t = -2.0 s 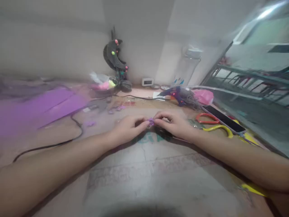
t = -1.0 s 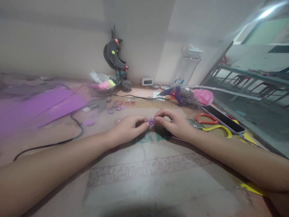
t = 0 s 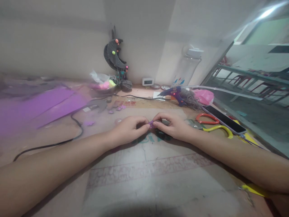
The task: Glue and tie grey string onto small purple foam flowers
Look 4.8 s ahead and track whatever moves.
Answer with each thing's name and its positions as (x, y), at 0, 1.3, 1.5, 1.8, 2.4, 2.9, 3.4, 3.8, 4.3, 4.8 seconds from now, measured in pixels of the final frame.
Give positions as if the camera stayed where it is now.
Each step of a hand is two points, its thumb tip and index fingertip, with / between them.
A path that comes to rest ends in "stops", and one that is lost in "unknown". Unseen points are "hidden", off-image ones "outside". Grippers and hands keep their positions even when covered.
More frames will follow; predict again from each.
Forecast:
small purple foam flower: (151, 124) (145, 113) (146, 114) (146, 114) (146, 113) (145, 112) (147, 115) (146, 114) (144, 112) (147, 116)
pink thread snips: (164, 135) (164, 135) (164, 135) (164, 135) (152, 143) (153, 129) (157, 116) stops
piece of grey string: hidden (155, 116) (155, 117) (156, 117) (154, 118) (154, 114) (154, 110) stops
left hand: (149, 125)/(146, 133) (146, 113)/(141, 122) (145, 115)/(141, 123) (145, 115)/(142, 123) (146, 115)/(142, 123) (145, 113)/(141, 122) (146, 115)/(142, 123) (146, 115)/(142, 123) (143, 112)/(140, 120) (146, 117)/(142, 125)
right hand: (153, 123)/(153, 126) (165, 116)/(164, 118) unknown

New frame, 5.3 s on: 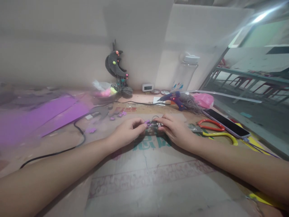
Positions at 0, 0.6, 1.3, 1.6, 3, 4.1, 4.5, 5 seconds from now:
small purple foam flower: (148, 123) (149, 125) (149, 123) (154, 132) (153, 129) (148, 121) stops
pink thread snips: (158, 125) (158, 126) (162, 119) (160, 122) (163, 139) (155, 125) (157, 125) (166, 112)
left hand: (148, 125)/(143, 132) (149, 126)/(144, 133) (149, 125)/(146, 131) (153, 132)/(151, 138) (151, 131)/(149, 137) (148, 123)/(145, 131) stops
right hand: (159, 126)/(152, 123) (160, 126)/(153, 125) (162, 121)/(155, 119) (163, 124)/(152, 118) (156, 129)/(155, 133) (159, 127)/(158, 123) (161, 125)/(156, 123) (168, 116)/(160, 110)

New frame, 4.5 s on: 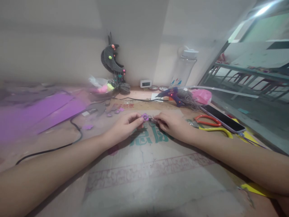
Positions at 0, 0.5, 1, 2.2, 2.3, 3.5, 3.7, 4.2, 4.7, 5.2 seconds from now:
pink thread snips: (154, 121) (163, 108) (157, 118) (157, 119) (157, 119) (156, 120) stops
right hand: (158, 121)/(153, 120) (165, 111)/(158, 106) (160, 119)/(153, 114) (160, 120)/(153, 116) (160, 119)/(154, 115) (160, 120)/(153, 116) (160, 120)/(153, 116) (161, 121)/(154, 117) stops

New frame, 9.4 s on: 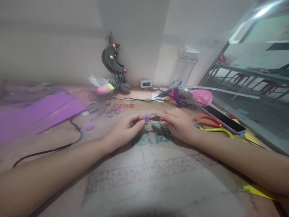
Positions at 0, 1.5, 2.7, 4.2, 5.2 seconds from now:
small purple foam flower: (147, 119) (148, 121) (146, 117) (146, 117) (150, 126)
pink thread snips: (158, 119) (158, 119) (159, 118) (161, 137) (161, 137)
left hand: (146, 121)/(142, 129) (146, 122)/(143, 130) (145, 119)/(143, 128) (144, 118)/(141, 126) (148, 126)/(148, 132)
right hand: (161, 120)/(155, 116) (162, 120)/(155, 115) (161, 121)/(156, 114) (165, 111)/(159, 111) (161, 115)/(160, 117)

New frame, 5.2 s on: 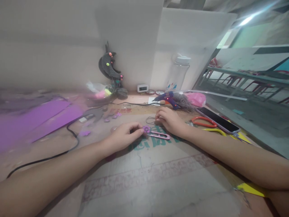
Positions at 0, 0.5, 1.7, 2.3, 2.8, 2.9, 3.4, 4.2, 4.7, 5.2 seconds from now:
small purple foam flower: (147, 130) (144, 125) (148, 136) (146, 129) (151, 135) (145, 128) (138, 118) (144, 126) (141, 121) (137, 118)
pink thread snips: (158, 136) (158, 136) (158, 136) (158, 136) (158, 136) (158, 136) (158, 136) (158, 136) (156, 139) (153, 134)
piece of grey string: (151, 119) (155, 119) (153, 129) (156, 118) (151, 126) (151, 128) (145, 125) (149, 129) (146, 129) (141, 128)
left hand: (145, 130)/(145, 135) (144, 126)/(142, 133) (146, 135)/(148, 139) (144, 128)/(144, 135) (148, 134)/(145, 140) (143, 128)/(140, 134) (136, 120)/(135, 125) (142, 126)/(140, 132) (140, 123)/(139, 129) (136, 119)/(135, 125)
right hand: (157, 118)/(157, 121) (158, 115)/(158, 114) (161, 131)/(158, 129) (162, 107)/(162, 114) (151, 121)/(152, 125) (153, 120)/(153, 125) (155, 123)/(153, 121) (152, 128)/(149, 129) (153, 133)/(157, 132) (165, 132)/(153, 131)

